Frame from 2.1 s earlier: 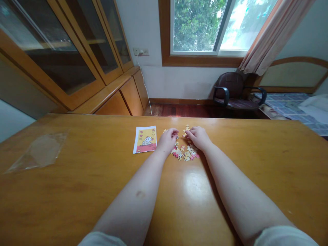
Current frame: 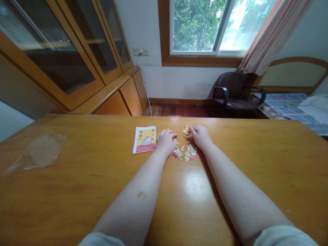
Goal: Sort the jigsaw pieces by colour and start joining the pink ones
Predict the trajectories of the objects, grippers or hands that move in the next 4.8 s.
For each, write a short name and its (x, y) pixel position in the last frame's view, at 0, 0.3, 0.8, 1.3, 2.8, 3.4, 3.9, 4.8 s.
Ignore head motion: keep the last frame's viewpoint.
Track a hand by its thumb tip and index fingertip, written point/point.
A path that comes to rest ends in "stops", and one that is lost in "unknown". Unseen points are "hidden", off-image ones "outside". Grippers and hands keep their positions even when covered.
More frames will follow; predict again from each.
pink jigsaw piece: hidden hidden hidden hidden (176, 145) (178, 139) stops
left hand: (174, 139)/(178, 136) (170, 135)/(175, 133) (168, 134)/(173, 131) (167, 135)/(173, 133) (173, 136)/(176, 134) (173, 135)/(177, 134) (176, 139)/(181, 136) (175, 139)/(181, 136)
right hand: (189, 128)/(189, 134) (184, 134)/(181, 139) (181, 136)/(179, 139) (180, 137)/(176, 141) (181, 139)/(179, 140) (183, 138)/(181, 140) (182, 140)/(180, 137) (187, 135)/(184, 136)

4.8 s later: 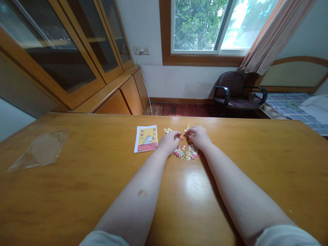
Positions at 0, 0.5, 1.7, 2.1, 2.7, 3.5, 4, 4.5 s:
pink jigsaw piece: (181, 137) (182, 135) (186, 132) (186, 132) hidden hidden hidden hidden
left hand: (177, 138)/(182, 135) (176, 138)/(181, 135) (177, 137)/(181, 135) (180, 141)/(184, 141) (178, 139)/(183, 138) (181, 141)/(180, 140) (175, 134)/(176, 133) (174, 135)/(176, 133)
right hand: (188, 135)/(185, 135) (185, 136)/(184, 136) (187, 131)/(191, 142) (189, 128)/(191, 136) (186, 132)/(187, 141) (186, 131)/(187, 139) (186, 131)/(188, 139) (183, 135)/(180, 134)

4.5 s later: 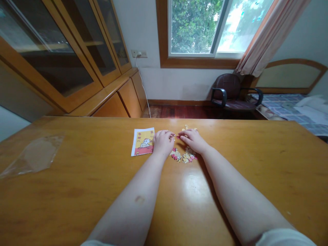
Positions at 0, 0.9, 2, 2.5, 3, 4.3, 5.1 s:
left hand: (172, 138)/(174, 136) (172, 138)/(176, 137) (179, 143)/(180, 142) (181, 145)/(180, 144) (171, 140)/(173, 140) (170, 135)/(173, 136) (174, 140)/(175, 139)
right hand: (180, 137)/(178, 136) (183, 134)/(185, 143) (197, 123)/(193, 131) (197, 123)/(193, 131) (195, 124)/(192, 131) (177, 146)/(178, 146) (188, 128)/(188, 133)

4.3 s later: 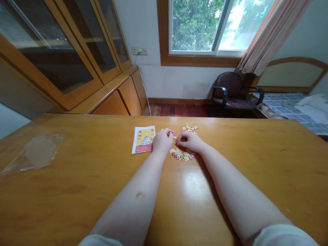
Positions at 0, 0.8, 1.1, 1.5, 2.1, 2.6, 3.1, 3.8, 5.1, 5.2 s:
left hand: (170, 133)/(173, 134) (174, 138)/(175, 137) (176, 138)/(177, 137) (190, 153)/(192, 147) (187, 147)/(188, 149) (176, 138)/(176, 139) (173, 137)/(172, 132) (188, 153)/(190, 151) (173, 137)/(175, 137) (174, 137)/(175, 137)
right hand: (177, 144)/(178, 144) (189, 126)/(188, 131) stops

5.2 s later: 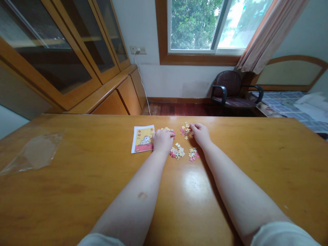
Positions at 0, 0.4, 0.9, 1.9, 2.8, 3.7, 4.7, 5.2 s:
left hand: (174, 137)/(175, 136) (172, 136)/(175, 134) (168, 133)/(170, 132) (172, 136)/(174, 135) (182, 146)/(185, 146) (182, 138)/(184, 135) (174, 131)/(175, 127) (178, 133)/(179, 131)
right hand: (190, 124)/(189, 130) (190, 125)/(189, 130) (177, 146)/(176, 144) (184, 132)/(185, 134) (185, 130)/(185, 131) (184, 131)/(182, 136) (189, 130)/(188, 131) (181, 133)/(181, 132)

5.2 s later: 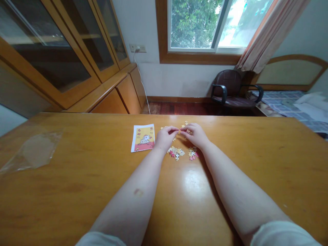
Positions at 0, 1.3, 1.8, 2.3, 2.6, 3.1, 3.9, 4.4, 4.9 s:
left hand: (178, 132)/(179, 130) (170, 135)/(172, 128) (183, 148)/(191, 152) (183, 144)/(186, 139) (183, 144)/(184, 138) (191, 149)/(194, 148) (182, 139)/(181, 140) (191, 152)/(196, 149) (191, 152)/(191, 152)
right hand: (181, 132)/(181, 131) (187, 130)/(188, 130) (190, 128)/(189, 128) (191, 126)/(190, 129) (192, 123)/(190, 129) (196, 120)/(192, 126) stops

